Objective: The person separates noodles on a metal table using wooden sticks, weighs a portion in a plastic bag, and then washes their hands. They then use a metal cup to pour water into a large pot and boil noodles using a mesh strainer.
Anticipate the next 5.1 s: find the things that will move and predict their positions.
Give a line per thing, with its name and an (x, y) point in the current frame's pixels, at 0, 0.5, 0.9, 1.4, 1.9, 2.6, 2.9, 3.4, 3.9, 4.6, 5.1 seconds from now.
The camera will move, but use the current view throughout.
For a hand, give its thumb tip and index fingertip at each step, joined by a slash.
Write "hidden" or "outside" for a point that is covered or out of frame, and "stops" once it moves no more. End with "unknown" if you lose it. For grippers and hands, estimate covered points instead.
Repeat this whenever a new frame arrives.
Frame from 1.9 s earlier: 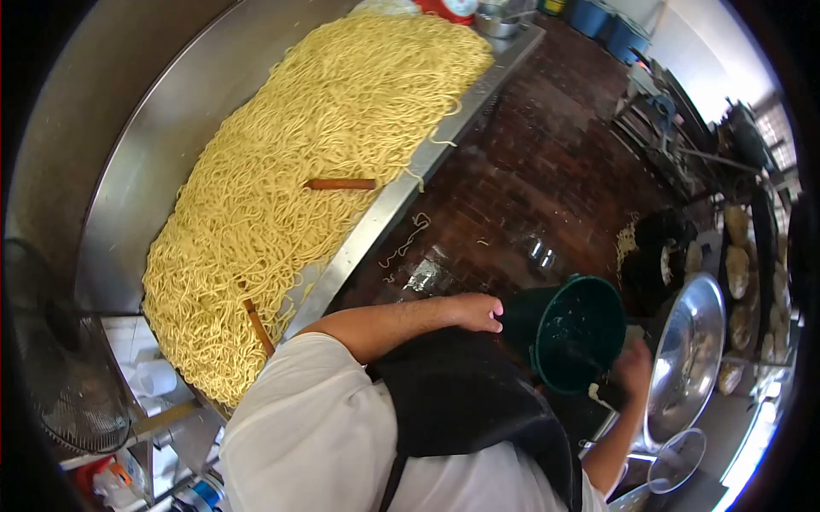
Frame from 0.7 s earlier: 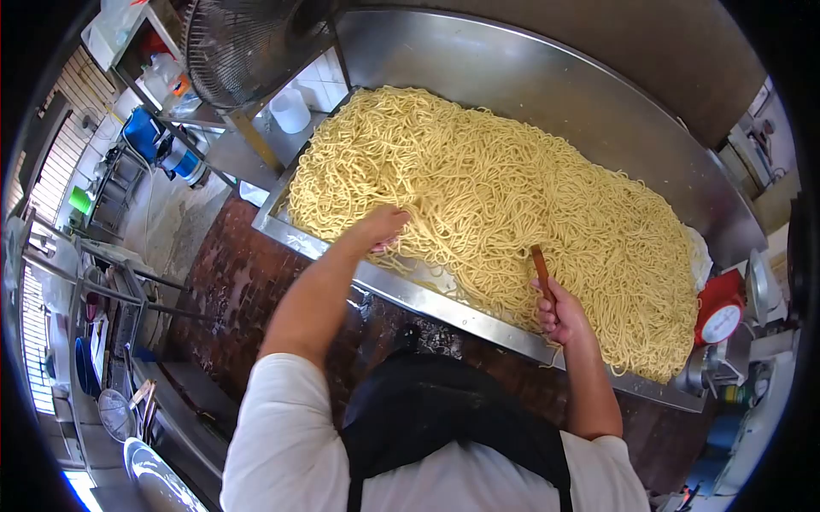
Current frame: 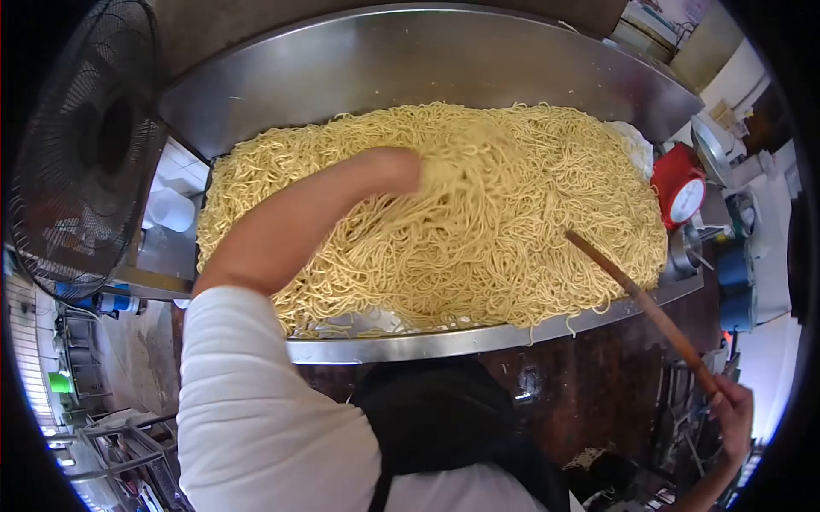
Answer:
light brown wooden stick: (242, 275) (251, 215) (248, 234) (245, 261) (384, 202) (322, 268) (413, 257) (316, 244) (308, 311) (444, 223) (543, 161)
reddish-brown wooden stick: (647, 307) (641, 286) (634, 267) (497, 183) (522, 232) (537, 188) (519, 209) (568, 220) (593, 234) (691, 279) (648, 213)
pile of yellow noodles: (436, 218) (421, 217) (425, 210) (422, 224) (423, 218) (409, 218) (417, 219) (427, 213) (435, 234) (476, 208) (550, 206)
left hand: (412, 188)/(405, 184) (196, 278)/(191, 278) (367, 170)/(353, 176) (227, 288)/(220, 282) (380, 215)/(373, 216) (348, 268)/(352, 255) (414, 266)/(400, 265) (353, 240)/(334, 243) (261, 370)/(259, 368) (533, 185)/(521, 183) (521, 224)/(500, 237)
right hand: (722, 389)/(721, 374) (470, 130)/(475, 136) (726, 321)/(728, 300) (518, 200)/(520, 190) (553, 251)/(559, 246) (578, 198)/(583, 195) (542, 228)/(544, 218) (595, 235)/(603, 229) (645, 244)/(642, 235) (740, 330)/(737, 320) (667, 225)/(663, 222)

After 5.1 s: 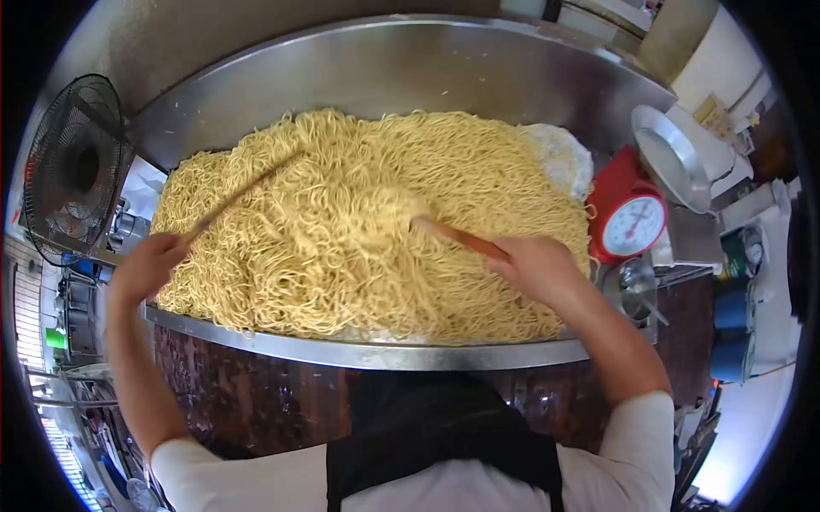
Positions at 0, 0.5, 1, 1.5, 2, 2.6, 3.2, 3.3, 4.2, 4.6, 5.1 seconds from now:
light brown wooden stick: (237, 196) (360, 205) (405, 184) (442, 204) (373, 211) hidden hidden hidden (432, 281) (365, 332) (329, 230)
reddish-brown wooden stick: (468, 241) (529, 176) (629, 257) (515, 216) (585, 249) (455, 216) (489, 211) (497, 230) (610, 225) (542, 218) (661, 306)
pile of yellow noodles: (372, 228) (379, 229) (383, 229) (374, 221) (386, 237) (346, 219) (361, 224) (368, 220) (399, 229) (388, 225) (411, 230)
left hand: (184, 253)/(183, 260) (351, 231)/(342, 231) (407, 194)/(393, 200) (452, 217)/(443, 225) (370, 236)/(356, 255) (338, 218)/(324, 225) (483, 285)/(467, 287) (463, 290)/(442, 295) (400, 311)/(376, 315) (483, 301)/(467, 297) (266, 301)/(259, 312)
right hand: (498, 260)/(503, 254) (540, 182)/(556, 190) (682, 320)/(674, 295) (527, 244)/(530, 243) (619, 293)/(610, 271) (485, 237)/(495, 234) (506, 224)/(500, 217) (523, 248)/(511, 242) (646, 255)/(642, 231) (574, 233)/(574, 236) (732, 347)/(725, 327)

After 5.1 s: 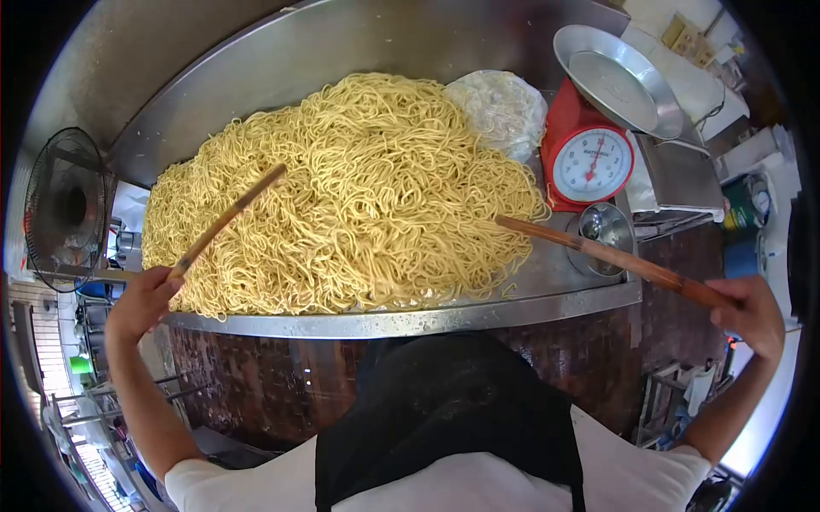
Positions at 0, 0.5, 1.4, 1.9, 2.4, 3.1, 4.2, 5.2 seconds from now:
light brown wooden stick: (224, 220) (350, 258) (333, 303) (335, 301) (335, 301) (335, 301) (335, 301) (283, 303)
reddish-brown wooden stick: (618, 259) (483, 235) (509, 227) (509, 227) (509, 227) (509, 227) (509, 227) (503, 202)
filled white plastic bag: (497, 114) (497, 114) (488, 104) (482, 85) (413, 282) (536, 345) (550, 278) (549, 268)
pile of yellow noodles: (343, 202) (337, 199) (320, 202) stops
left hand: (179, 284)/(180, 294) (349, 268)/(339, 269) (288, 356)/(281, 343) (271, 363)/(259, 349) (408, 333)/(320, 235) (557, 308)/(555, 289) (582, 259)/(576, 244) (245, 342)/(242, 338)
right hand: (718, 320)/(710, 289) (493, 241)/(495, 235) (485, 61)/(491, 65) outside outside (581, 355)/(563, 347) (610, 281)/(614, 246) (513, 221)/(517, 221)

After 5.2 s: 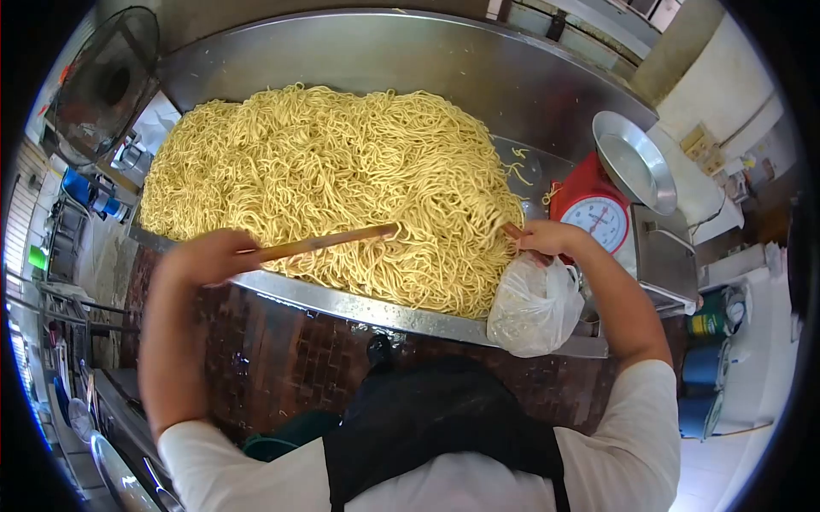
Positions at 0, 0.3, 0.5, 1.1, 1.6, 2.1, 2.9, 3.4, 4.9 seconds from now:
light brown wooden stick: (307, 244) (325, 146) (399, 118) (354, 159) (399, 171) (353, 172) (283, 268) (255, 240) hidden
reddish-brown wooden stick: (515, 233) (568, 221) (606, 248) (622, 222) (616, 199) (555, 143) (524, 277) (529, 273) hidden
pile of yellow noodles: (340, 195) (354, 192) (366, 188) (385, 184) (399, 187) (358, 188) (317, 178) (282, 175) (288, 385)
left hand: (260, 263)/(254, 261) (292, 152)/(280, 158) (397, 127)/(374, 132) (309, 159)/(292, 165) (350, 173)/(338, 178) (317, 183)/(305, 184) (233, 274)/(229, 276) (207, 260)/(209, 260) (237, 487)/(240, 487)
right hand: (520, 250)/(522, 253) (615, 245)/(608, 229) (675, 296)/(668, 278) (690, 271)/(684, 250) (664, 231)/(656, 214) (600, 161)/(594, 150) (581, 312)/(581, 285) (618, 336)/(612, 316) (172, 442)/(167, 438)

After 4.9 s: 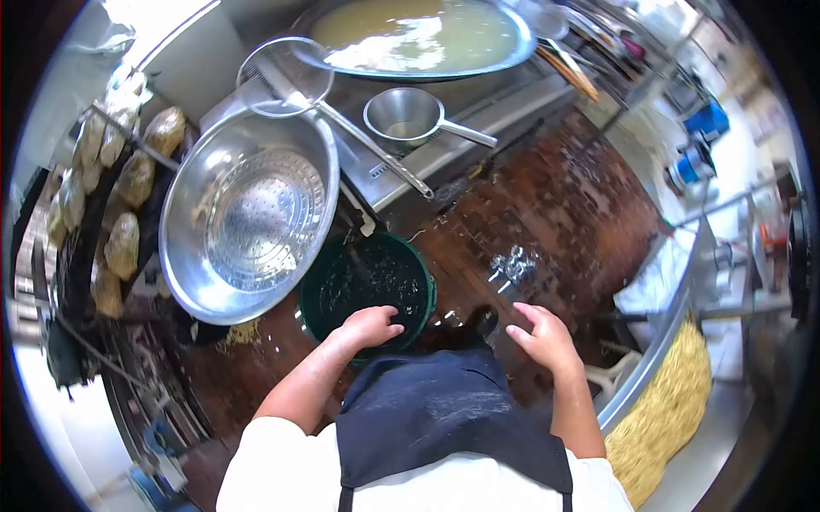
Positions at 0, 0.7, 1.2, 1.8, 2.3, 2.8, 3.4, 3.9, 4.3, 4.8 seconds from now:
metal cup with handle: (405, 118) (401, 90) (399, 101) (382, 294) (375, 302) (377, 149) (395, 35) (343, 96) (339, 102) (280, 85)
left hand: (401, 330)/(396, 312) (448, 343)/(432, 347) (415, 374)/(398, 377) (433, 415)/(438, 420) (450, 413)/(441, 420) (315, 207)/(331, 187) (411, 91)/(422, 88) (405, 93)/(395, 92) (390, 89)/(378, 97) (348, 83)/(341, 90)
right hand: (513, 330)/(520, 304) (450, 138)/(458, 132) (456, 156)/(458, 155) (426, 307)/(434, 305) (422, 313)/(425, 310) (486, 185)/(476, 183) (463, 74)/(456, 76) (411, 92)/(395, 109) (373, 101)/(369, 108) (385, 122)/(384, 123)

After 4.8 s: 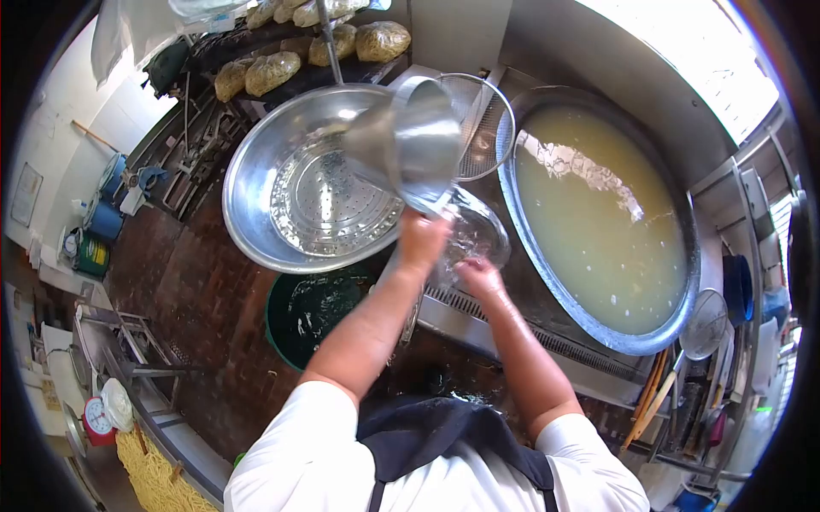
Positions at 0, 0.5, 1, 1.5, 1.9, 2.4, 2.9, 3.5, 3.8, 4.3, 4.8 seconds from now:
metal cup with handle: (407, 141) (330, 185) (363, 180) stops
long-handled metal mesh strainer: (471, 125) (454, 125) (577, 50) (708, 212) (659, 219) (617, 214) (592, 199) (597, 224) (603, 203) (665, 241) (606, 235)
left hand: (451, 210)/(443, 206) (335, 216)/(332, 217) (335, 204)/(329, 190) (303, 341)/(302, 337) (326, 406)/(325, 408) (354, 391)/(353, 392) (347, 394)/(344, 395) (358, 399)/(355, 401) (355, 396)/(353, 398) (382, 369)/(380, 371) (365, 390)/(362, 392)
right hand: (455, 265)/(463, 261) (423, 267)/(427, 269) (534, 279)/(537, 276) (682, 315)/(682, 320) (657, 305)/(656, 309) (628, 311)/(629, 315) (629, 336)/(617, 330) (618, 349)/(610, 345) (638, 347)/(627, 340) (657, 357)/(656, 353) (627, 359)/(620, 353)

